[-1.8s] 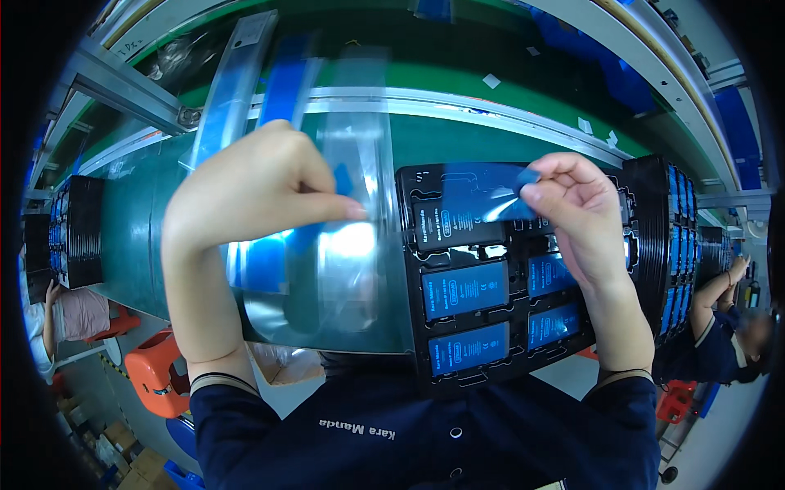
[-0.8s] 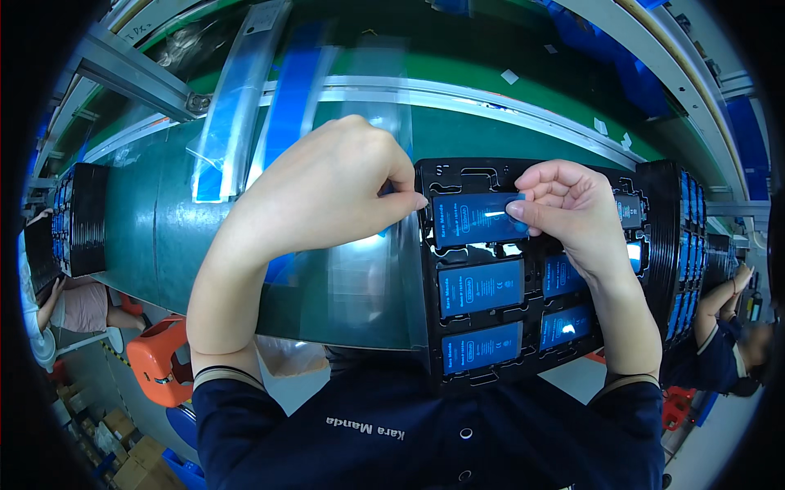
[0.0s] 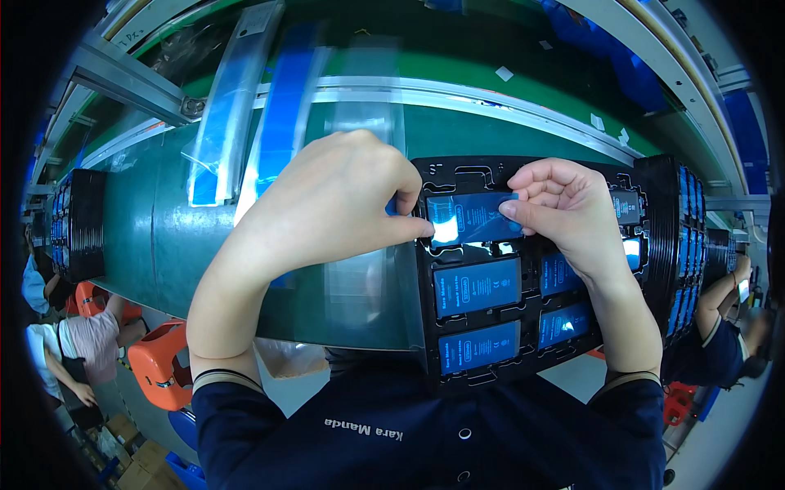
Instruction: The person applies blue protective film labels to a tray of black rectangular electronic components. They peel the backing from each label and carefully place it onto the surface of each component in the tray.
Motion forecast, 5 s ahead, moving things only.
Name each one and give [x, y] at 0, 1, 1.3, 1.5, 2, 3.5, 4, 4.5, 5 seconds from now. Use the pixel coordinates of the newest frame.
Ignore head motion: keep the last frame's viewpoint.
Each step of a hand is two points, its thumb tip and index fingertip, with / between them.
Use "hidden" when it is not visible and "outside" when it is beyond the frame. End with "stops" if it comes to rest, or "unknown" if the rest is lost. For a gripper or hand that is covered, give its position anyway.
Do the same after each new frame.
blue protective film label: [473, 218] [450, 290] [476, 212] [475, 217] [475, 217] [474, 216] [487, 207] stops
blue protective film label: hidden [383, 208] [383, 196] [384, 196] [386, 199] [383, 201] [467, 210] [466, 227] [465, 235]
clear plastic backing strip: [385, 272] [387, 264] [388, 262] [387, 263] [387, 266] [383, 273] [390, 288] [389, 299] [390, 301]
left hand: [412, 226]/[386, 211] [392, 221]/[392, 205] [399, 208]/[393, 200] [399, 209]/[393, 201] [397, 210]/[391, 202] [421, 224]/[395, 205] [463, 214]/[501, 161] [464, 212]/[488, 178] [474, 219]/[480, 204]
right hand: [506, 208]/[509, 187] [495, 300]/[488, 283] [515, 200]/[516, 180] [511, 207]/[512, 186] [512, 205]/[514, 187] [509, 213]/[509, 168] [517, 226]/[518, 162] [508, 232]/[510, 177] [511, 227]/[507, 186]

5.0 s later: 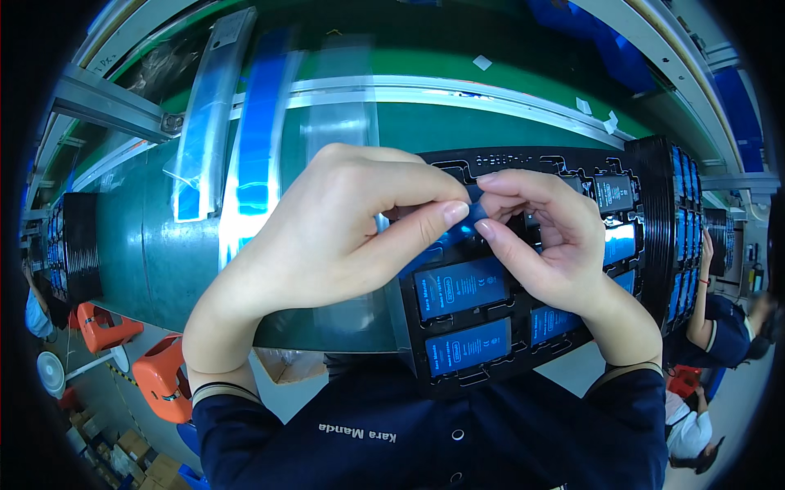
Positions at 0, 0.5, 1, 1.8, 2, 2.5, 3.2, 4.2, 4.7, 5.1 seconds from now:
blue protective film label: [439, 235] [436, 247] [431, 279] [441, 266] [440, 278] [439, 269] [416, 245] [462, 216] [509, 173] [516, 169]
clear plastic backing strip: [365, 309] [365, 296] [362, 303] [361, 297] [362, 296] [362, 292] [323, 184] [337, 217] stops
left hand: [446, 219]/[453, 201] [440, 226]/[448, 219] [450, 251]/[456, 246] [469, 231]/[469, 232] [465, 244]/[466, 246] [461, 225]/[457, 232] [295, 68]/[299, 74] [349, 165]/[344, 100] [395, 118]/[361, 86] [379, 115]/[372, 62]
right hand: [489, 223]/[480, 180] [493, 231]/[483, 220] [481, 252]/[476, 233] [488, 233]/[482, 198] [484, 242]/[473, 218] [489, 237]/[480, 227] [476, 254]/[470, 246] [514, 207]/[513, 199] [560, 156]/[558, 137] [571, 155]/[572, 132]

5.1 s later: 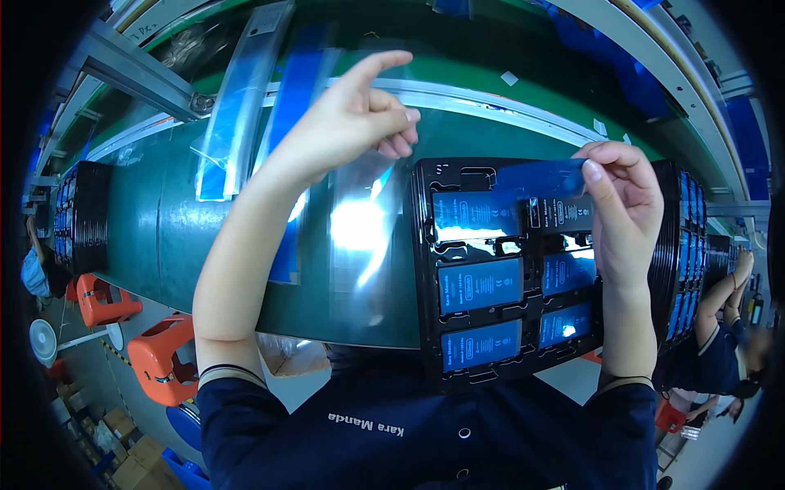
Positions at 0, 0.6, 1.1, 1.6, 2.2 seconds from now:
blue protective film label: [540, 180] [572, 193] [563, 215] stops
clear plastic backing strip: [365, 214] [390, 157] stops
left hand: [415, 118]/[410, 67] [368, 124]/[374, 75] [485, 218]/[496, 155] [520, 268]/[515, 191] [520, 270]/[527, 214]
right hand: [590, 172]/[592, 151] [600, 190]/[603, 167] [593, 210]/[595, 193] [587, 210]/[589, 194] [582, 212]/[584, 195]

